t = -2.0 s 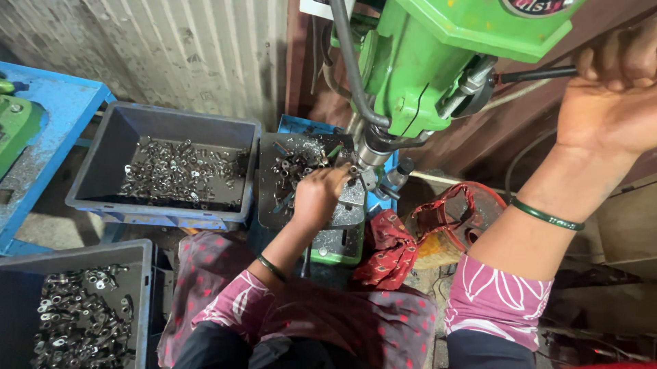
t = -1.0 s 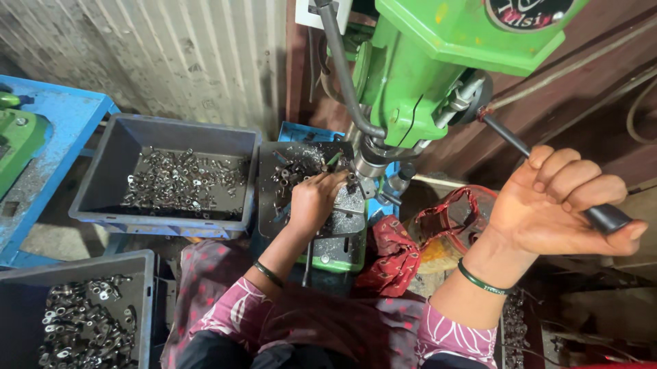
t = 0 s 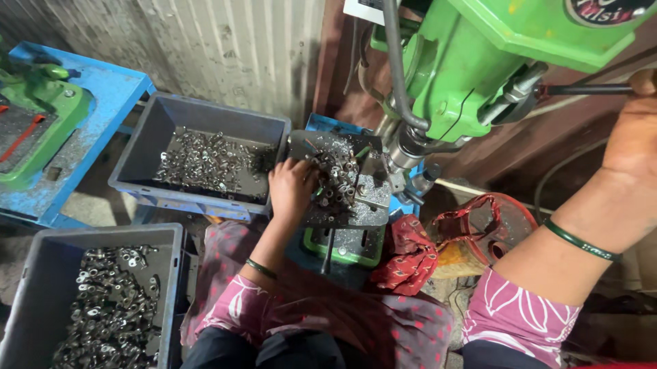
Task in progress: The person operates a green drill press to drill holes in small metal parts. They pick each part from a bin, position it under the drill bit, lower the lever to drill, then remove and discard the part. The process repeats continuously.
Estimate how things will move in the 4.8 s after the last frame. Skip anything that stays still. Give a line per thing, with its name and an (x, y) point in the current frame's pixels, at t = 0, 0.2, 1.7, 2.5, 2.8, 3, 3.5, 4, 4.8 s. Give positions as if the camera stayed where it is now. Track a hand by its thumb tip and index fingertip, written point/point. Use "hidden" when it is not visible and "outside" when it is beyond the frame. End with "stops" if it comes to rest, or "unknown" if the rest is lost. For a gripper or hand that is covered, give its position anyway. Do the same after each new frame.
black drill press feed lever: (612, 89) (615, 91) (595, 96) (579, 133) (559, 160) (559, 162) (607, 74) (572, 173) (628, 51)
small metal ring-ended part: hidden (325, 168) (360, 168) (371, 173) (370, 174) (372, 176) stops
left hand: (313, 172)/(310, 164) (321, 180)/(329, 166) (358, 171)/(351, 167) (362, 179)/(355, 174) (359, 184)/(354, 176) (364, 180)/(355, 174) (367, 172)/(361, 167) (368, 168)/(361, 176) (371, 174)/(364, 181)
right hand: outside/(656, 127) outside outside outside/(632, 195) outside/(609, 226) outside/(602, 228) outside outside/(610, 230) outside

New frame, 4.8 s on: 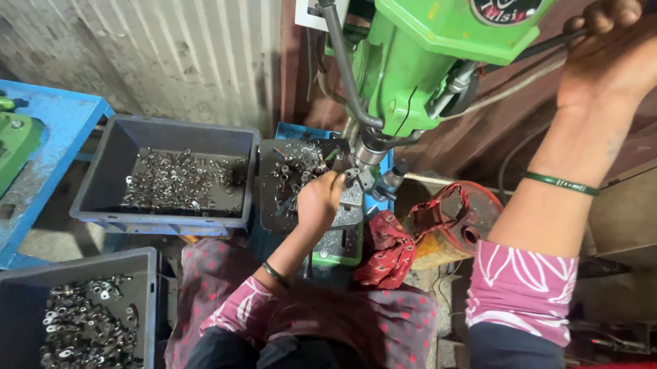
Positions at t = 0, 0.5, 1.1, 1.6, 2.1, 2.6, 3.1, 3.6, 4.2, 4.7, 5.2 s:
black drill press feed lever: (555, 42) (550, 48) (536, 105) (516, 142) (519, 145) (551, 84) (518, 149) (549, 78) (551, 65) stops
left hand: (343, 175)/(337, 183) (339, 186)/(337, 174) (343, 197)/(338, 161) (333, 192)/(337, 162) (332, 195)/(338, 164) (321, 191)/(311, 158) (319, 189)/(317, 164) (339, 186)/(335, 171) (295, 171)/(290, 164) (306, 197)/(291, 190) (306, 189)/(298, 180)
right hand: outside/(636, 19) outside/(634, 31) (643, 131)/(592, 141) (611, 194)/(555, 193) (621, 203)/(564, 196) (654, 80)/(616, 89) (619, 215)/(564, 201) outside/(624, 110) (618, 55)/(619, 65) unknown

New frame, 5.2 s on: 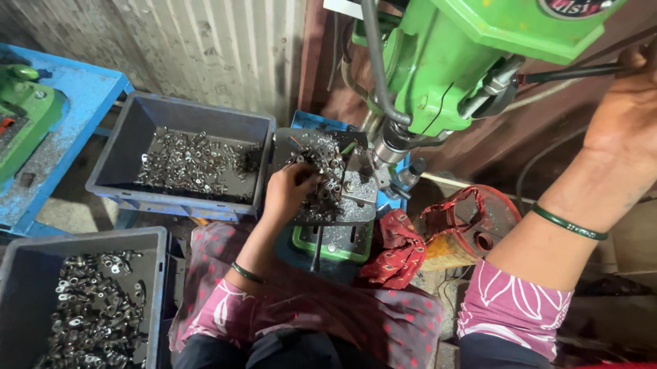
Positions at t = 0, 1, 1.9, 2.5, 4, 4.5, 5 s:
black drill press feed lever: (593, 71) (554, 147) (591, 74) (591, 79) hidden hidden (587, 82)
small metal ring-ended part: (315, 176) (363, 169) (364, 167) (363, 170) hidden hidden hidden
left hand: (319, 180)/(311, 171) (362, 175)/(358, 166) (358, 165)/(352, 169) (357, 178)/(355, 168) (294, 169)/(280, 153) (296, 167)/(286, 159) (290, 174)/(278, 163)
right hand: outside outside/(605, 210) outside outside unknown

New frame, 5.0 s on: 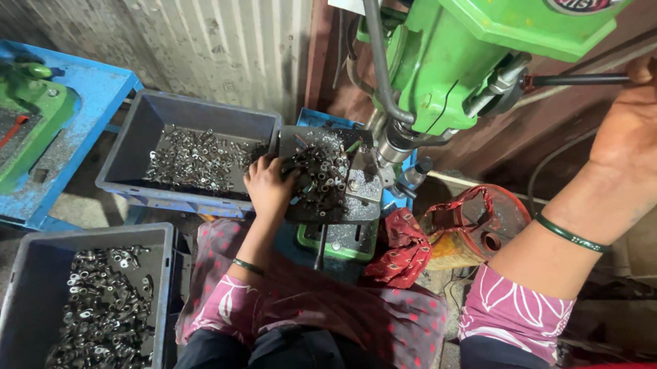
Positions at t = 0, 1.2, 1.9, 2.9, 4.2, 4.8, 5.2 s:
black drill press feed lever: (602, 79) (598, 87) (579, 134) (608, 53) (601, 53) (599, 58) (563, 152)
small metal ring-ended part: (292, 168) (364, 173) (369, 165) (367, 164) (370, 172) (368, 166) (368, 166)
left hand: (296, 172)/(283, 161) (363, 180)/(357, 172) (372, 172)/(367, 152) (356, 153)/(354, 176) (368, 181)/(361, 173) (365, 173)/(363, 161) (365, 172)/(361, 162)
right hand: outside outside outside/(633, 191) outside outside outside outside/(608, 210)

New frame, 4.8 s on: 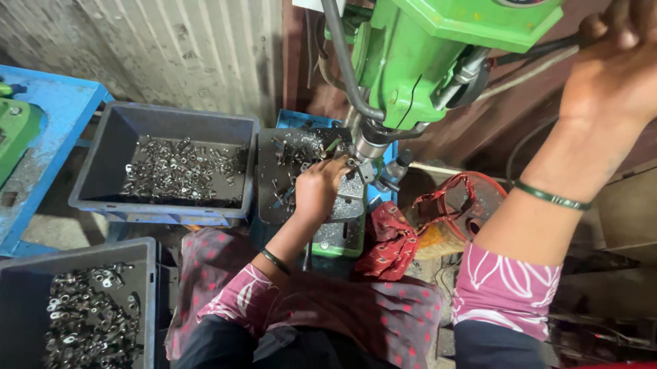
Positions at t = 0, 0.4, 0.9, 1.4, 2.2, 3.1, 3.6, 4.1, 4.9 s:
black drill press feed lever: (560, 43) (532, 136) (533, 138) (571, 33) (535, 141) (541, 133) hidden hidden (560, 67)
small metal ring-ended part: hidden hidden hidden hidden hidden hidden hidden (283, 160) (348, 164)
left hand: (347, 170)/(344, 158) (347, 170)/(343, 160) (348, 169)/(344, 160) (350, 171)/(345, 159) (350, 171)/(344, 161) (352, 170)/(347, 159) (263, 154)/(252, 136) (285, 165)/(279, 152) (349, 173)/(344, 158)
right hand: outside/(638, 58) (632, 200)/(577, 189) (633, 208)/(575, 196) outside/(652, 48) (637, 213)/(577, 200) (651, 195)/(595, 187) unknown

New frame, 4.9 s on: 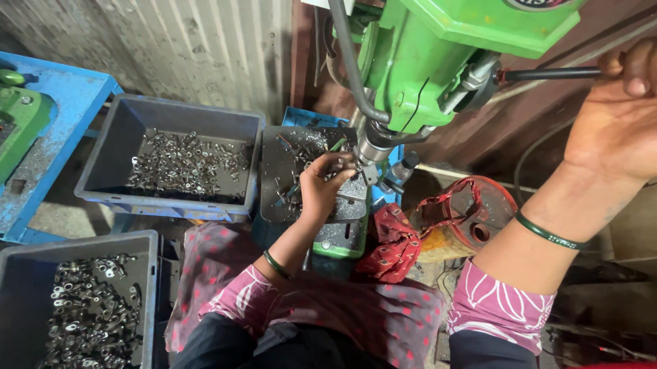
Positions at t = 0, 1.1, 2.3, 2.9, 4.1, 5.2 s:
black drill press feed lever: (575, 73) (538, 144) (580, 69) (567, 104) (582, 79) (574, 80)
left hand: (353, 173)/(348, 157) (348, 171)/(347, 161) (343, 176)/(341, 165) (345, 174)/(346, 155) (287, 147)/(279, 134) (344, 170)/(340, 159)
right hand: outside/(641, 91) (650, 223)/(581, 207) outside/(647, 83) outside/(618, 160) outside/(651, 95) outside/(634, 104)

